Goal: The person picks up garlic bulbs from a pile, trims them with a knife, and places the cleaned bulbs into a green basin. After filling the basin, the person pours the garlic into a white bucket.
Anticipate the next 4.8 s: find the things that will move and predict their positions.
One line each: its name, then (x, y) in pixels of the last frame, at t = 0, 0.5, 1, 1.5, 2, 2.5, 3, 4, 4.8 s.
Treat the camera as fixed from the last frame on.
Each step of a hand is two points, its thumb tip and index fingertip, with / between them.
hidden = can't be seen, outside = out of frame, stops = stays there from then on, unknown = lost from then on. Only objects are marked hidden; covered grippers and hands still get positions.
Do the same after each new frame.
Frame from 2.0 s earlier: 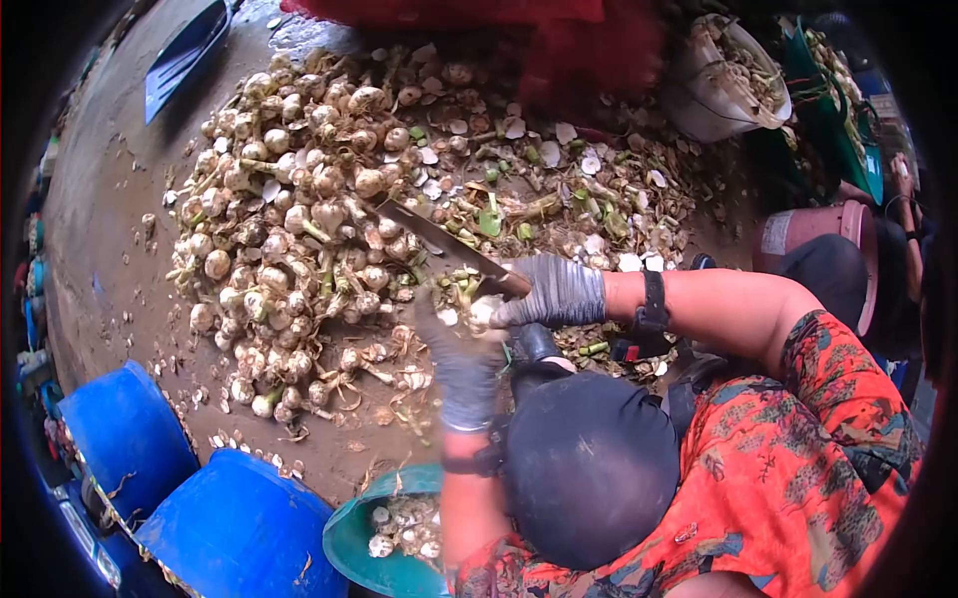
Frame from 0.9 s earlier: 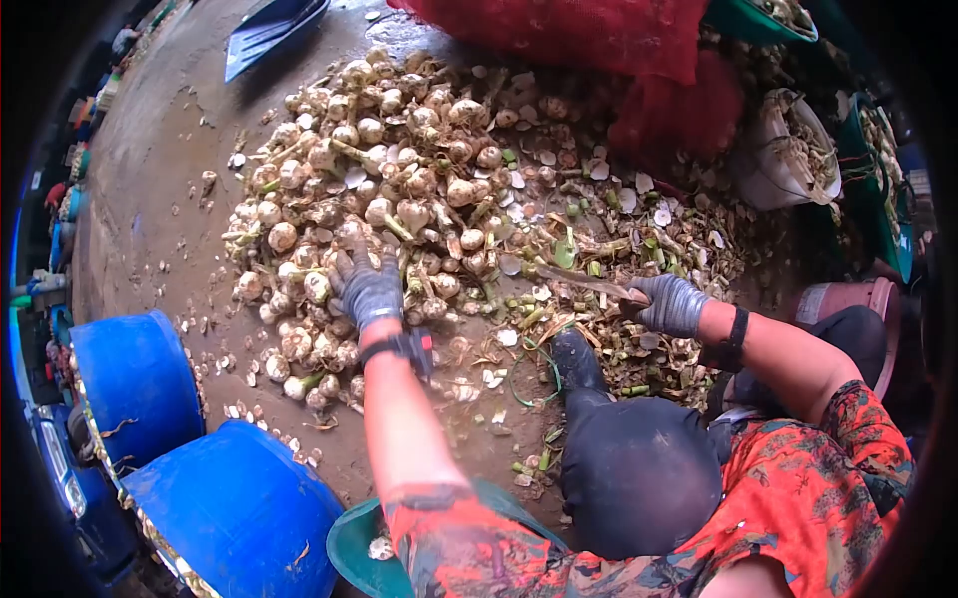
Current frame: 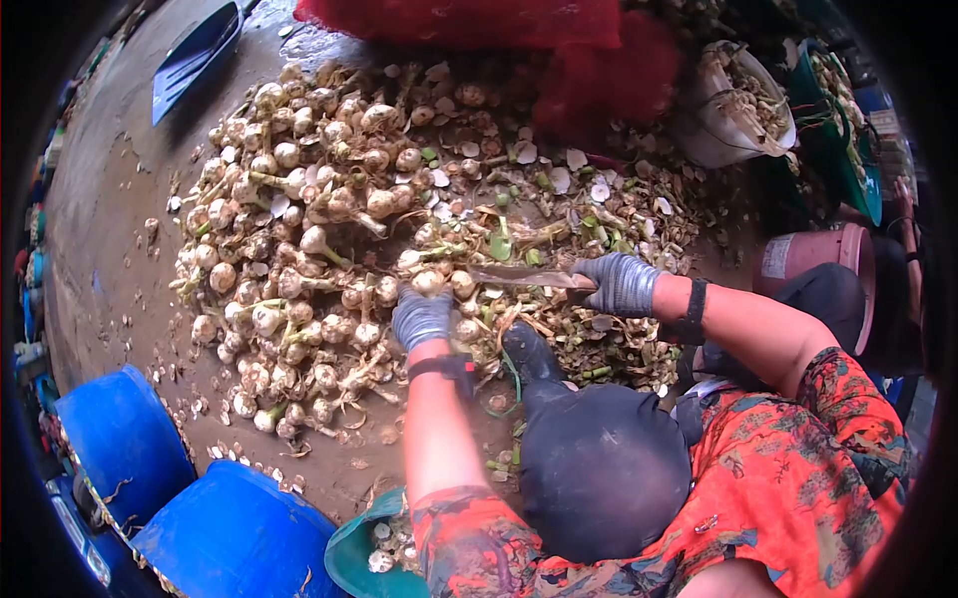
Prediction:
cleaver knife: (527, 277) (481, 362) (505, 360) (487, 253) (533, 299) (502, 296) (511, 298) (491, 219) (482, 364)
garlic bulb: (428, 283) (457, 323) (484, 336) (506, 332) (483, 358) hidden hidden hidden hidden
garlic bulb: (367, 333) (367, 333) (367, 333) (367, 333) (367, 333) (367, 333) (373, 323) (484, 339) (479, 318)
left hand: (450, 293)/(407, 290) (481, 347)/(462, 323) (513, 359)/(493, 338) (524, 343)/(454, 296) (498, 395)/(490, 374) (374, 372)/(356, 355) (377, 318)/(361, 315) (523, 367)/(458, 299) (496, 349)/(486, 325)
right hand: (578, 300)/(576, 284) (563, 346)/(554, 327) (562, 313)/(555, 300) (517, 341)/(509, 319) (578, 317)/(575, 302) (551, 316)/(557, 303) (561, 316)/(561, 298) (504, 295)/(514, 304) (562, 343)/(560, 328)

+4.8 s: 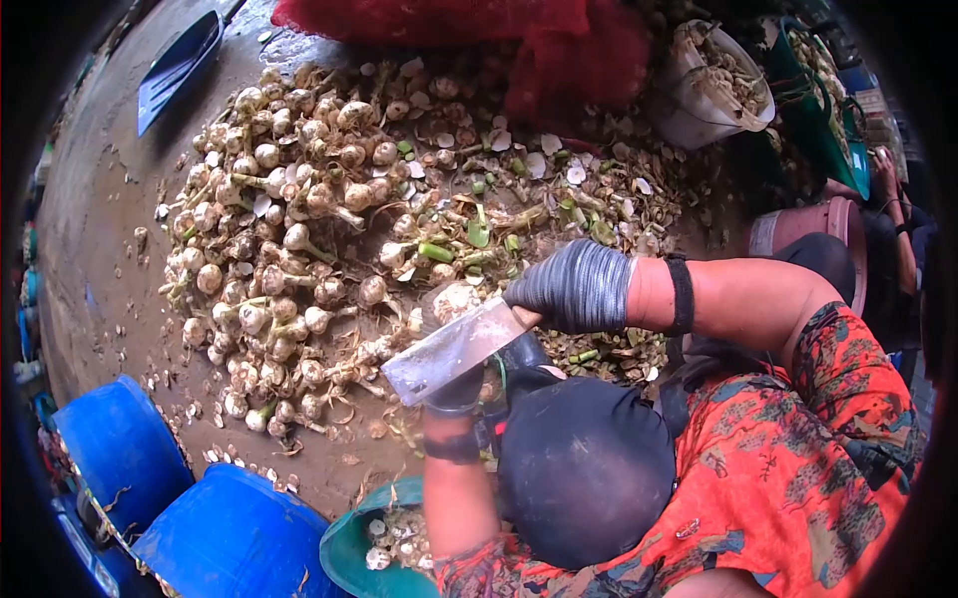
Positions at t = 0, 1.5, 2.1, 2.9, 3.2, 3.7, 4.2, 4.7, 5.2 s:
cleaver knife: (457, 345) (432, 284) (453, 368) (428, 286) (483, 311) (490, 254) (469, 276) (499, 254) (450, 265)
garlic bulb: hidden hidden (440, 323) (467, 308) hidden hidden hidden hidden hidden
left hand: (476, 334)/(463, 310) (414, 303)/(376, 285) (464, 342)/(461, 335) (459, 313)/(466, 274) (464, 366)/(463, 350) (359, 326)/(358, 299) (423, 281)/(406, 263) (514, 322)/(479, 288) (478, 319)/(450, 277)
right hand: (536, 320)/(534, 306) (513, 293)/(499, 268) (537, 335)/(520, 318) (491, 333)/(477, 292) (548, 315)/(545, 293) (541, 282)/(544, 271) (523, 286)/(521, 270) (494, 290)/(499, 265) (508, 283)/(509, 276)

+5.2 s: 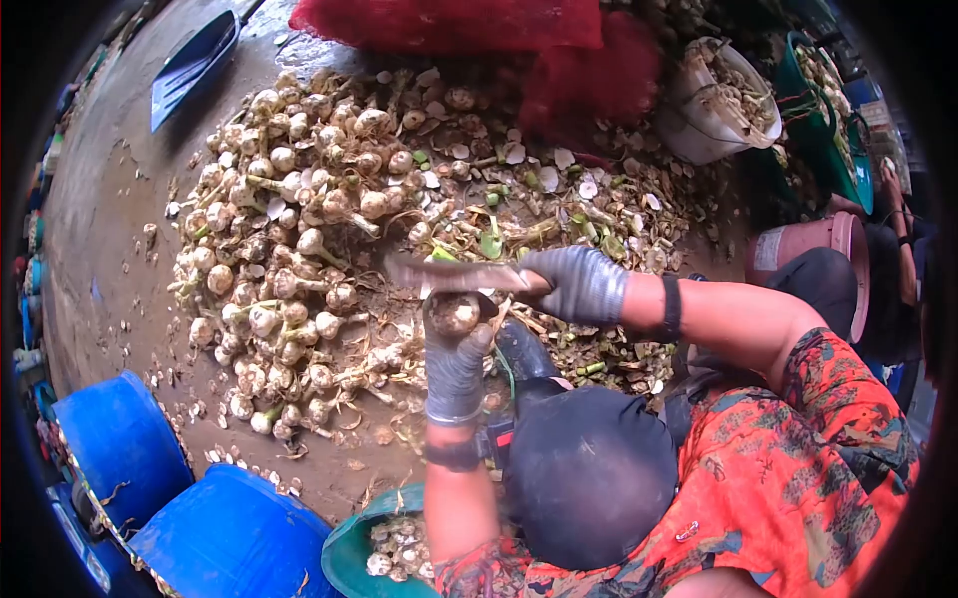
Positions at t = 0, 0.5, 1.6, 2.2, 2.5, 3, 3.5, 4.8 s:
cleaver knife: (467, 275) (491, 352) (538, 241) (518, 235) (496, 195) (475, 324) (511, 349) (498, 295)
garlic bulb: hidden hidden hidden (456, 300) (474, 291) (483, 314) (489, 330) hidden
left hand: (495, 328)/(467, 287) (499, 347)/(486, 319) (420, 264)/(417, 243) (475, 310)/(464, 296) (515, 333)/(468, 273) (495, 325)/(477, 296) (509, 357)/(499, 332) (511, 303)/(505, 289)
right hand: (523, 295)/(524, 288) (559, 320)/(551, 306) (585, 262)/(581, 245) (548, 274)/(555, 256) (503, 268)/(516, 285) (554, 307)/(547, 293) (574, 320)/(561, 308) (558, 288)/(549, 275)

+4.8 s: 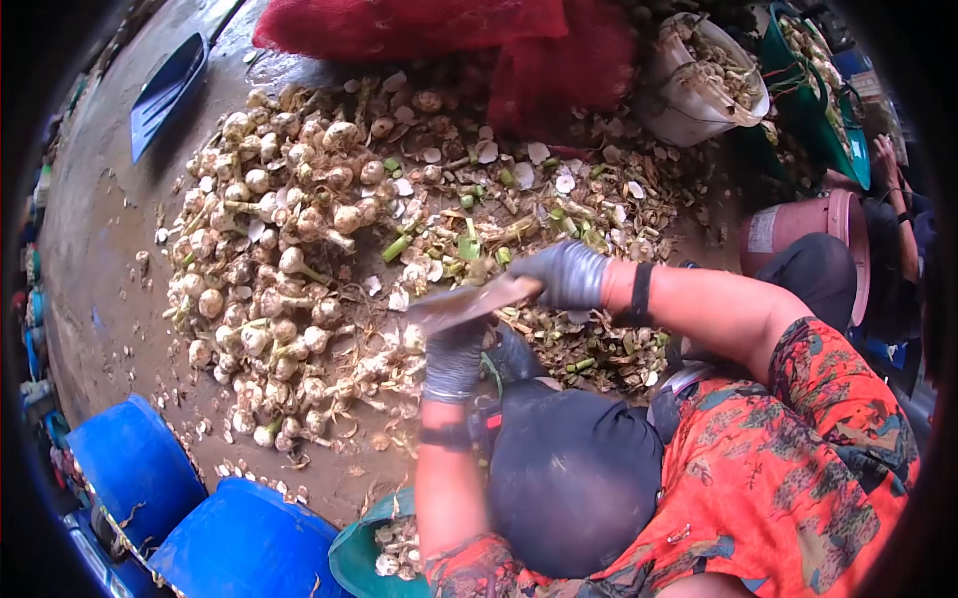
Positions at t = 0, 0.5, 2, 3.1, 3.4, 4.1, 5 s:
cleaver knife: (472, 303) (472, 218) (499, 266) (752, 5) (551, 150) (784, 38) (731, 22)
left hand: (486, 311)/(479, 297) (488, 360)/(450, 297) (370, 466)/(352, 443) (464, 316)/(440, 299) (477, 294)/(471, 290) (460, 322)/(441, 313) (472, 337)/(463, 328)
right hand: (533, 292)/(523, 279) (482, 285)/(497, 302) (547, 288)/(540, 267) (740, 50)/(738, 45) (591, 212)/(577, 171) (767, 65)/(771, 74) (716, 48)/(722, 50)

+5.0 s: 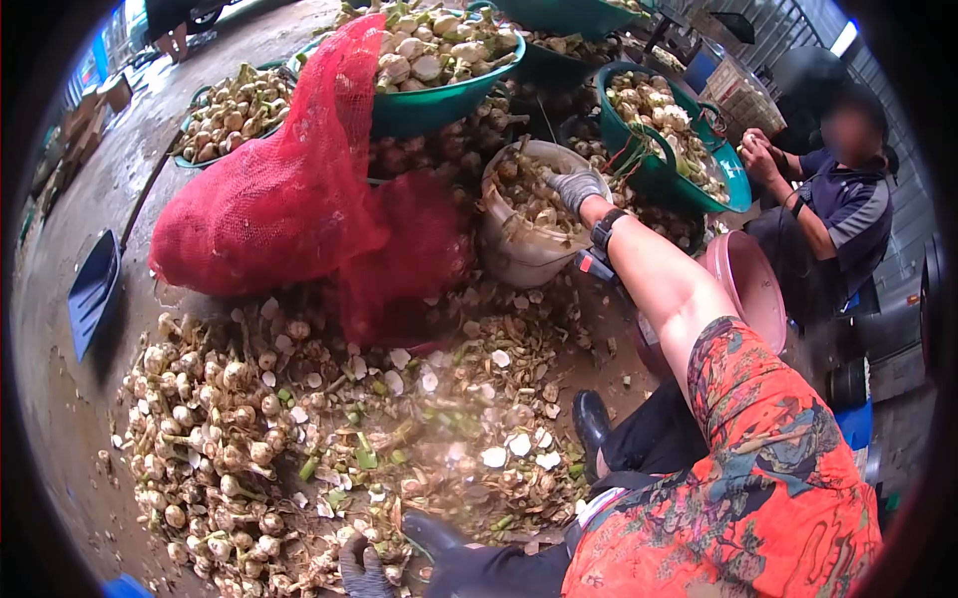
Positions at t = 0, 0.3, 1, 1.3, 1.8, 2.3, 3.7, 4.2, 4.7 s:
cleaver knife: (549, 135) (523, 150) (327, 441) (335, 544) (287, 500) (335, 513) (386, 511) (362, 544) (323, 513)
garlic bulb: hidden hidden (332, 473) (338, 511) (350, 566) (331, 565) hidden hidden hidden
left hand: (371, 549)/(366, 540) (382, 544)/(374, 535) (353, 479)/(347, 455) (359, 516)/(341, 501) (363, 557)/(329, 533) (355, 569)/(328, 543) (362, 595)/(347, 579) (377, 537)/(356, 520) (367, 554)/(343, 540)
right hand: (538, 176)/(549, 170) (528, 187)/(542, 173) (371, 495)/(381, 461) (384, 529)/(379, 511) (328, 543)/(344, 527) (375, 542)/(364, 526) (434, 505)/(424, 494) (406, 532)/(391, 520) (368, 540)/(368, 506)

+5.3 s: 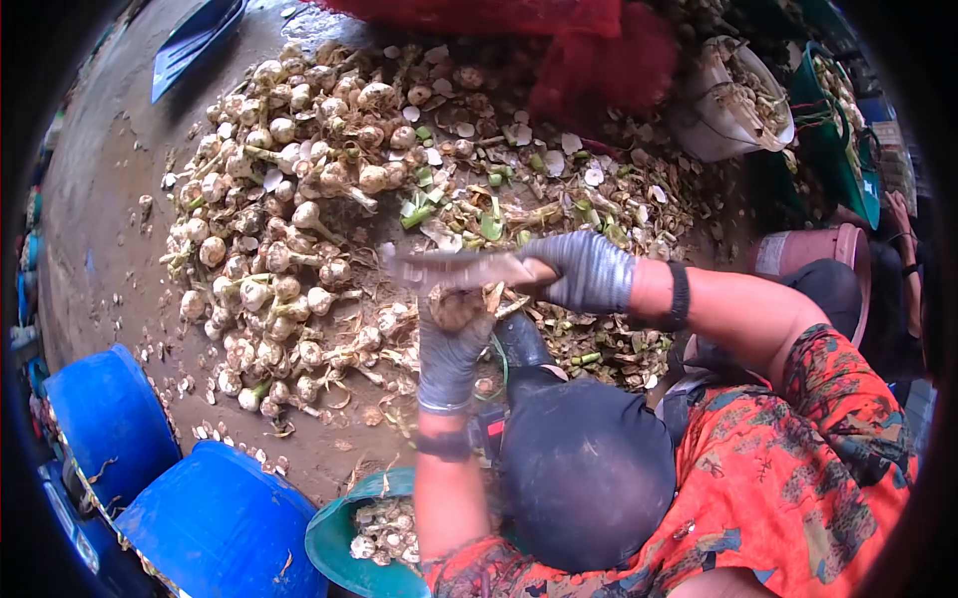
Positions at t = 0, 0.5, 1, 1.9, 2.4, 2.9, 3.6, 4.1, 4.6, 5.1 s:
cleaver knife: (467, 269) (481, 351) (514, 229) (549, 264) (492, 343) (533, 245) (471, 300) (547, 264) (509, 285) (533, 249)
garlic bulb: (457, 306) (475, 297) (493, 330) hidden hidden hidden hidden hidden hidden hidden
garlic bulb: hidden hidden hidden hidden (487, 308) (492, 331) (502, 299) hidden hidden hidden
left hand: (487, 320)/(458, 276) (487, 339)/(479, 326) (529, 343)/(488, 308) (532, 293)/(524, 270) (491, 336)/(482, 312) (517, 343)/(500, 314) (528, 314)/(519, 292) (402, 532)/(390, 512) (404, 320)/(395, 305) (434, 324)/(427, 319)
right hand: (524, 290)/(522, 276) (564, 326)/(562, 312) (573, 261)/(562, 245) (595, 288)/(593, 272) (572, 330)/(555, 315) (580, 269)/(568, 252) (533, 337)/(515, 292) (598, 287)/(592, 274) (571, 305)/(564, 290) (560, 283)/(561, 268)

